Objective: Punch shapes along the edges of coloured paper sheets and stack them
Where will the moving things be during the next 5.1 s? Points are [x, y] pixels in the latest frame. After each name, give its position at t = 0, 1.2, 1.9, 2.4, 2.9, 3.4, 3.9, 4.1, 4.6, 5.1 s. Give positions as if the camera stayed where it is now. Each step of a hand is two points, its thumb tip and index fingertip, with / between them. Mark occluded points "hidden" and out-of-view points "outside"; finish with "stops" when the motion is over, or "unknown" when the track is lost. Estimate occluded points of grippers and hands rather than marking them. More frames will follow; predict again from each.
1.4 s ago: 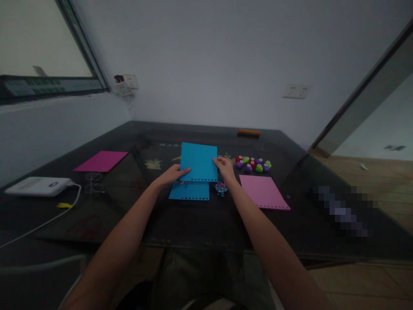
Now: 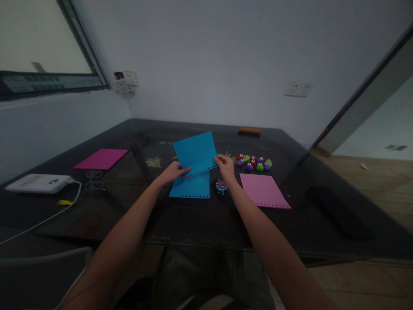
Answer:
blue paper sheet: [196, 153] [194, 149] [193, 147] [190, 144] [171, 135] [165, 134] [172, 136] [179, 138] [199, 146] [219, 154]
purple paper punch: hidden hidden hidden hidden [210, 155] [210, 155] [211, 155] [211, 157] [228, 165] [237, 175]
left hand: [191, 170]/[190, 175] [189, 166]/[189, 171] [188, 165]/[188, 169] [187, 162]/[185, 167] [178, 154]/[178, 157] [175, 153]/[175, 155] [179, 155]/[180, 156] [184, 158]/[184, 159] [202, 166]/[202, 166] [220, 173]/[217, 171]
right hand: [215, 157]/[214, 160] [215, 157]/[214, 159] [215, 155]/[214, 157] [214, 150]/[213, 152] [216, 148]/[215, 151] [209, 156]/[211, 153] [210, 158]/[212, 156] [210, 161]/[212, 158] [224, 170]/[224, 163] [230, 178]/[230, 172]

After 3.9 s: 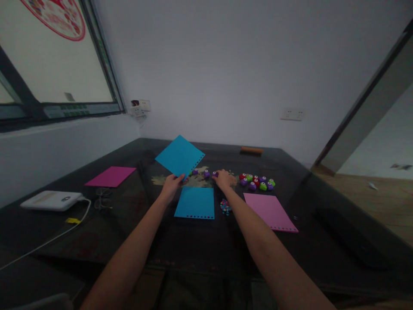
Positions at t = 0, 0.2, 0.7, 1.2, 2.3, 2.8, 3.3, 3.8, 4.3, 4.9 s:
blue paper sheet: [180, 157] [186, 159] [204, 166] [223, 174] [224, 176] [220, 173] [219, 171] [219, 171] [221, 173] [224, 175]
purple paper punch: [215, 174] [215, 176] [232, 185] [241, 195] [247, 192] [244, 190] [237, 194] stops
left hand: [186, 174]/[186, 175] [190, 177]/[190, 178] [207, 185]/[206, 185] [225, 193]/[221, 190] [220, 190]/[218, 187] [218, 189]/[216, 194] [220, 190]/[217, 191] [220, 190]/[218, 192] [221, 191]/[219, 191] [222, 194]/[218, 200]
right hand: [213, 177]/[216, 174] [214, 179]/[216, 177] [228, 189]/[228, 182] [234, 198]/[234, 191] [240, 191]/[242, 191] [242, 189]/[239, 186] [236, 195]/[234, 191] [236, 196]/[234, 192] [234, 197]/[233, 192] [232, 199]/[233, 194]

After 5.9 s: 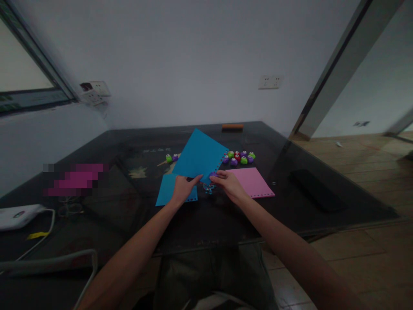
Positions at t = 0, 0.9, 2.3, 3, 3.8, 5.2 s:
blue paper sheet: [201, 157] [201, 156] [196, 155] [192, 153] [192, 153] [196, 154]
purple paper punch: [213, 176] [213, 176] [212, 175] [213, 177] [214, 178] [225, 162]
left hand: [202, 176]/[199, 182] [202, 176]/[200, 178] [201, 175]/[200, 179] [198, 173]/[197, 178] [197, 172]/[197, 178] [195, 171]/[193, 174]
right hand: [210, 178]/[213, 174] [210, 178]/[212, 174] [208, 179]/[208, 173] [215, 169]/[208, 179] [213, 172]/[213, 180] [221, 167]/[221, 162]

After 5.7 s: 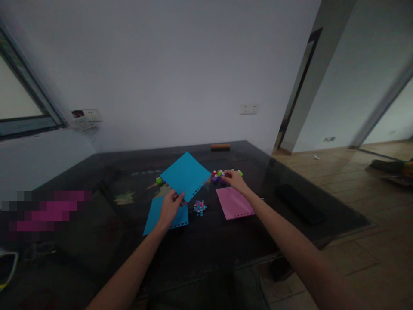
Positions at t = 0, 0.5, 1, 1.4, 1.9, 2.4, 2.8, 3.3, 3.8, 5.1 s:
blue paper sheet: [186, 176] [186, 177] [195, 180] [206, 187] [208, 186] [221, 180] [240, 194] [238, 197] [238, 198] [238, 201]
left hand: [186, 193]/[184, 196] [186, 193]/[184, 196] [187, 195]/[184, 200] [192, 198]/[189, 205] [193, 197]/[193, 199] [207, 188]/[206, 187] [223, 196]/[224, 198] [217, 200]/[222, 197] [225, 207]/[224, 199] [227, 212]/[224, 201]
right hand: [222, 177]/[222, 175] [218, 182]/[218, 179] [221, 177]/[221, 176] [219, 187]/[221, 186] [222, 185]/[223, 185] [235, 179]/[235, 178] [251, 191]/[252, 189] [250, 194]/[251, 192] [249, 194]/[250, 192] [252, 197]/[249, 190]

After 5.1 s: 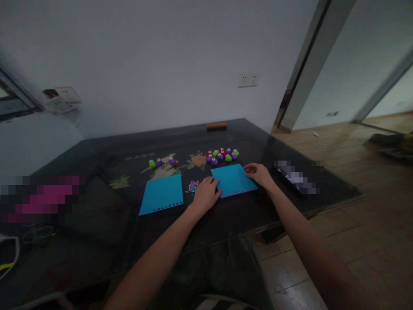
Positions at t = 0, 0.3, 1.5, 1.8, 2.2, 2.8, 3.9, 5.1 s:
blue paper sheet: [163, 193] [163, 193] [163, 193] [163, 193] [163, 193] [163, 193] [161, 193] [163, 172]
left hand: [222, 190]/[219, 180] [222, 190]/[219, 180] [222, 189]/[219, 180] [217, 181]/[216, 174] [161, 175]/[164, 172] [159, 190]/[156, 178] [159, 191]/[158, 177] [152, 171]/[155, 167]
right hand: [248, 175]/[244, 169] [247, 175]/[244, 169] [247, 173]/[245, 169] [247, 172]/[245, 169] [243, 167]/[241, 165] [173, 177]/[173, 171] [174, 181]/[171, 173] [181, 172]/[179, 171]

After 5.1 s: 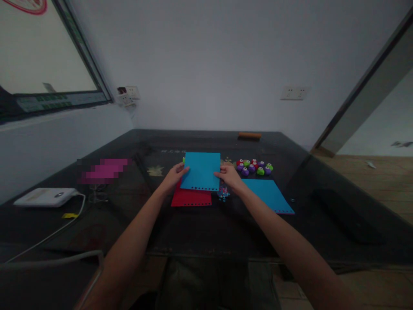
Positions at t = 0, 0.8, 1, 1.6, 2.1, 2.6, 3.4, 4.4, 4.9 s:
blue paper sheet: [201, 171] [220, 165] [221, 165] [223, 166] [231, 161] [234, 159] [234, 160] [241, 156] [241, 155]
purple paper punch: [191, 160] [191, 160] [191, 160] [191, 160] [191, 160] [191, 160] [193, 161] [212, 176] [218, 175]
left hand: [189, 168]/[189, 164] [204, 175]/[205, 181] [205, 177]/[206, 182] [206, 177]/[207, 182] [198, 174]/[201, 177] [191, 160]/[193, 156] [196, 163]/[195, 162] [219, 177]/[218, 174] [220, 177]/[220, 175]
right hand: [214, 174]/[212, 173] [225, 180]/[225, 179] [227, 179]/[226, 179] [226, 182]/[226, 178] [232, 176]/[232, 174] [234, 175]/[234, 172] [234, 174]/[234, 173] [238, 171]/[237, 171] [239, 170]/[239, 169]

